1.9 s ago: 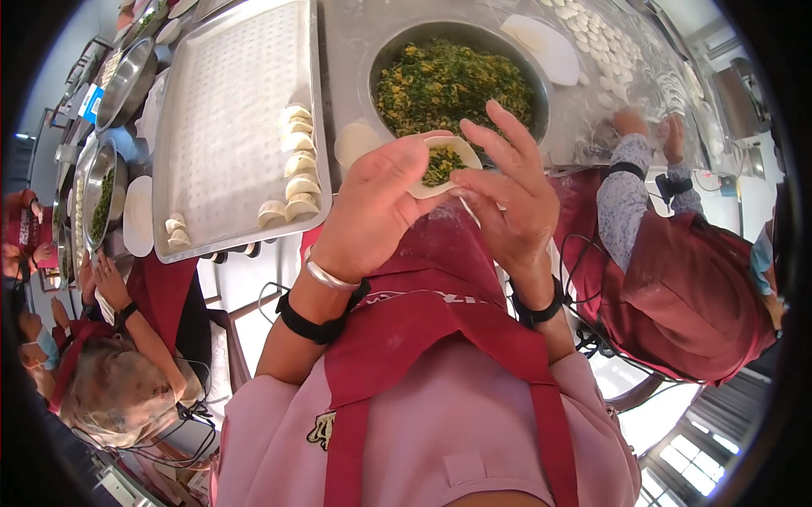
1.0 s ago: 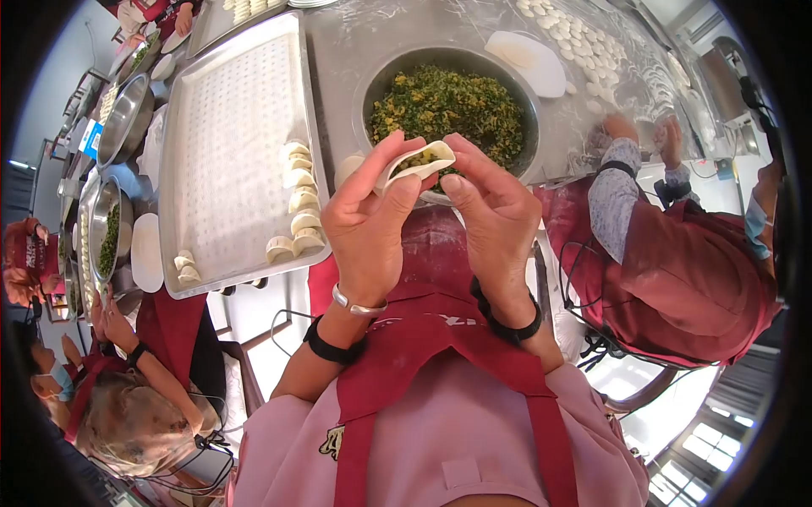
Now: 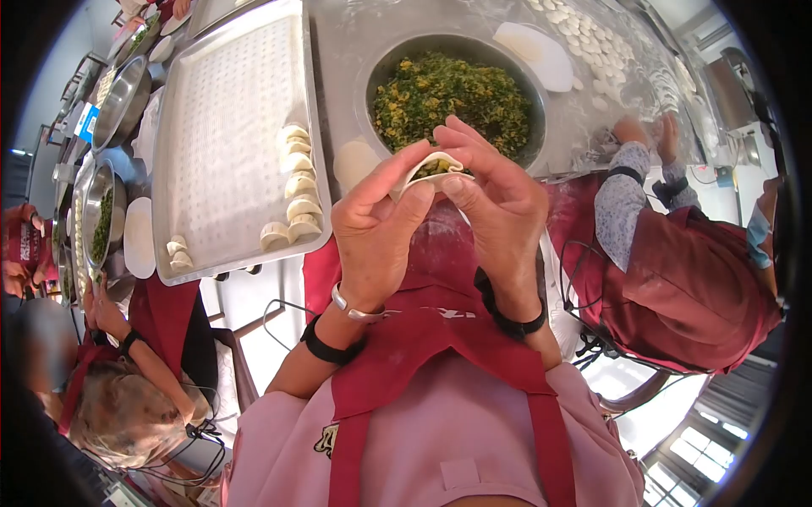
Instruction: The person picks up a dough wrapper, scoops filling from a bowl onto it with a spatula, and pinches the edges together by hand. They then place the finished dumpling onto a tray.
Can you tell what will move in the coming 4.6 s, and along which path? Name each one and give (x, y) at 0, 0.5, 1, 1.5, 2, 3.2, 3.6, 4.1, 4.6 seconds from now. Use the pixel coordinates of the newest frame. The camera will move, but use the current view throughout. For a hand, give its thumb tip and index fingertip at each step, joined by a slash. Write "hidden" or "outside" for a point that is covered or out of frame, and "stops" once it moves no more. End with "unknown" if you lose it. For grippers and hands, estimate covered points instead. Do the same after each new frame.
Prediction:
white dumpling with green filling: (434, 170) (428, 181) (425, 194) (424, 197) (421, 197) (428, 213) (431, 223) (421, 219) (406, 211)
left hand: (427, 185)/(421, 142) (428, 193)/(426, 156) (418, 205)/(431, 168) (430, 208)/(423, 149) (430, 210)/(422, 155) (419, 221)/(410, 158) (423, 229)/(424, 164) (420, 230)/(419, 184) (419, 221)/(410, 174)
right hand: (441, 182)/(446, 151) (440, 191)/(445, 168) (429, 203)/(436, 188) (440, 199)/(442, 171) (433, 196)/(435, 179) (420, 207)/(427, 195) (415, 221)/(412, 189) (405, 227)/(406, 210) (398, 220)/(394, 181)

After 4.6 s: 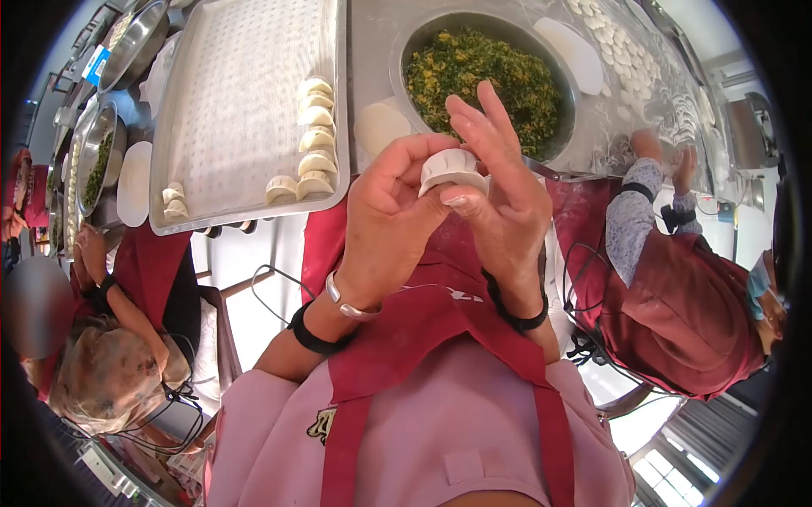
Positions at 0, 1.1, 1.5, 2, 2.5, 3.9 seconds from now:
white dumpling with green filling: (450, 172) (457, 180) (446, 203) (459, 183) (458, 213) (267, 157)
left hand: (460, 186)/(455, 136) (437, 166)/(470, 138) (428, 156)/(477, 166) (426, 163)/(466, 146) (422, 165)/(470, 171) (268, 160)/(272, 140)
right hand: (448, 179)/(445, 138) (467, 171)/(473, 155) (453, 211)/(451, 183) (452, 173)/(457, 160) (443, 186)/(442, 173) (442, 182)/(439, 158)

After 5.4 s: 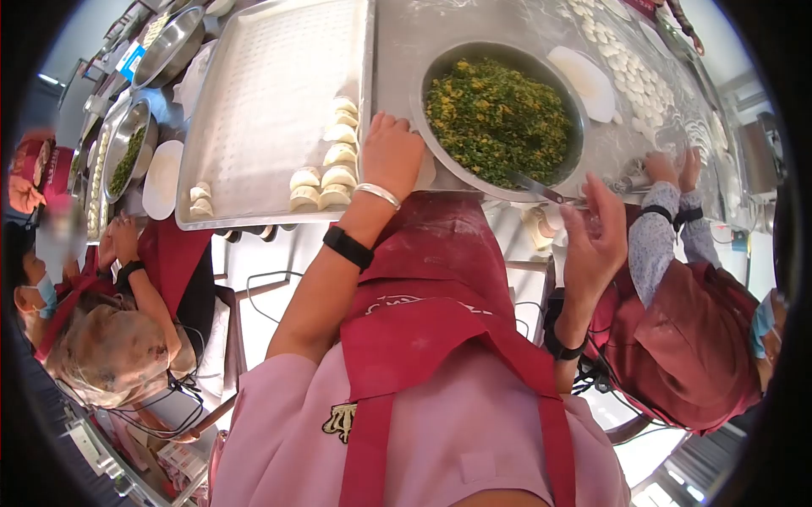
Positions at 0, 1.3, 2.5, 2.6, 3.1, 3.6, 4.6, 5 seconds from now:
round dough wrapper: (422, 165) (405, 136) (439, 107) (436, 109) (400, 119) (419, 119) (466, 138) (458, 132)
flat metal spatula: (543, 190) (504, 129) (471, 129) (489, 119) (500, 128) (510, 120) (511, 143) (541, 137)
left hand: (409, 146)/(412, 144) (401, 145)/(406, 128) (423, 98)/(439, 89) (416, 99)/(435, 91) (376, 102)/(400, 98) (396, 102)/(421, 100) (432, 108)/(468, 110) (427, 103)/(460, 107)
right hand: (565, 208)/(589, 180) (515, 119)/(511, 121) (493, 159)/(488, 149) (526, 149)/(521, 138) (517, 118)/(512, 121) (548, 122)/(536, 123) (547, 166)/(543, 153) (565, 165)/(565, 156)

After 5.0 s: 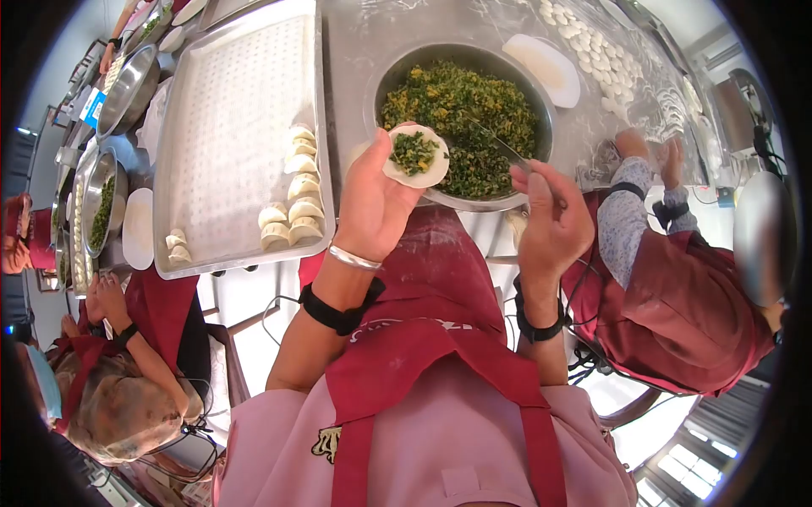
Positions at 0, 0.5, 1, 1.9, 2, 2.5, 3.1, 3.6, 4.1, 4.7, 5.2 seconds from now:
round dough wrapper: (415, 155) (418, 155) (431, 172) (412, 168) (413, 168) (435, 195) (446, 200) (439, 183) (428, 169) (454, 162) (444, 136)
flat metal spatula: (505, 147) (516, 161) (478, 171) (451, 202) (442, 203) hidden hidden hidden hidden hidden hidden
left hand: (380, 128)/(415, 125) (378, 127)/(414, 124) (389, 142)/(438, 141) (376, 137)/(414, 137) (375, 136)/(414, 136) (405, 157)/(449, 158) (423, 175)/(455, 162) (451, 194)/(443, 154) (434, 178)/(433, 144) (442, 169)/(446, 135) (429, 137)/(434, 110)
right hand: (534, 174)/(533, 163) (561, 184)/(554, 172) (527, 164)/(516, 161) (477, 206)/(479, 192) (456, 219)/(462, 197) (455, 209)/(459, 198) (467, 194)/(471, 184) (463, 186)/(467, 172) (451, 166)/(452, 153) (498, 160)/(499, 138) (478, 156)/(479, 127)

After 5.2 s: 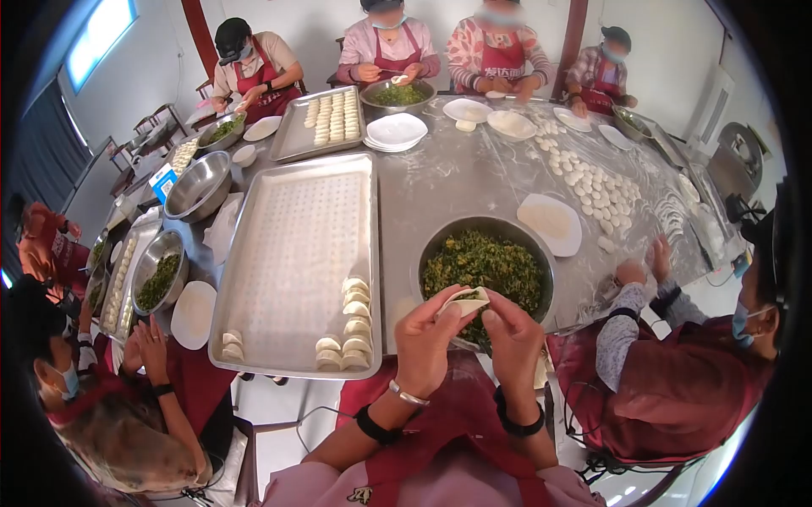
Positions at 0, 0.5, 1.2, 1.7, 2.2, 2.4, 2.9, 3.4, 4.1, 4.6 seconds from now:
round dough wrapper: (466, 302) (456, 302) (474, 312) (471, 320) (471, 323) (467, 324) (471, 332) (467, 338) (464, 342) (466, 334)
left hand: (456, 304)/(460, 285) (445, 307)/(449, 286) (462, 322)/(463, 297) (467, 328)/(467, 302) (462, 331)/(464, 305) (463, 330)/(462, 305) (462, 337)/(467, 316) (462, 339)/(468, 316) (468, 349)/(471, 312) (467, 344)/(469, 310)
right hand: (487, 314)/(489, 294) (474, 323)/(477, 300) (488, 323)/(491, 301) (486, 323)/(487, 314) (477, 329)/(482, 311) (477, 328)/(480, 317) (472, 340)/(478, 310) (469, 342)/(473, 326) (476, 341)/(477, 324) (475, 338)/(477, 329)

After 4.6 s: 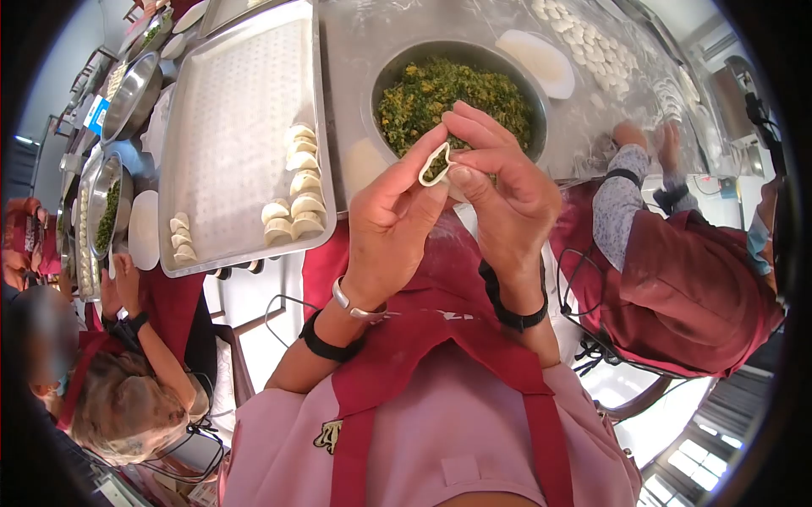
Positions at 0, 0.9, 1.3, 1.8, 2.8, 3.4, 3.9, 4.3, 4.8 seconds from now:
round dough wrapper: (438, 166) (437, 187) (439, 211) (429, 200) (392, 210) (414, 205) (426, 187) (435, 191) (444, 201)
left hand: (440, 182)/(439, 131) (438, 197)/(434, 138) (437, 200)/(418, 139) (429, 197)/(435, 154) (404, 223)/(411, 190) (387, 187)/(426, 166) (400, 181)/(427, 147) (417, 185)/(440, 145) (419, 201)/(444, 151)
right hand: (452, 172)/(453, 157) (435, 183)/(433, 162) (429, 200)/(426, 179) (424, 189)/(419, 162) (382, 215)/(371, 193) (414, 202)/(405, 166) (440, 170)/(428, 131) (444, 185)/(438, 137) (458, 202)/(467, 161)

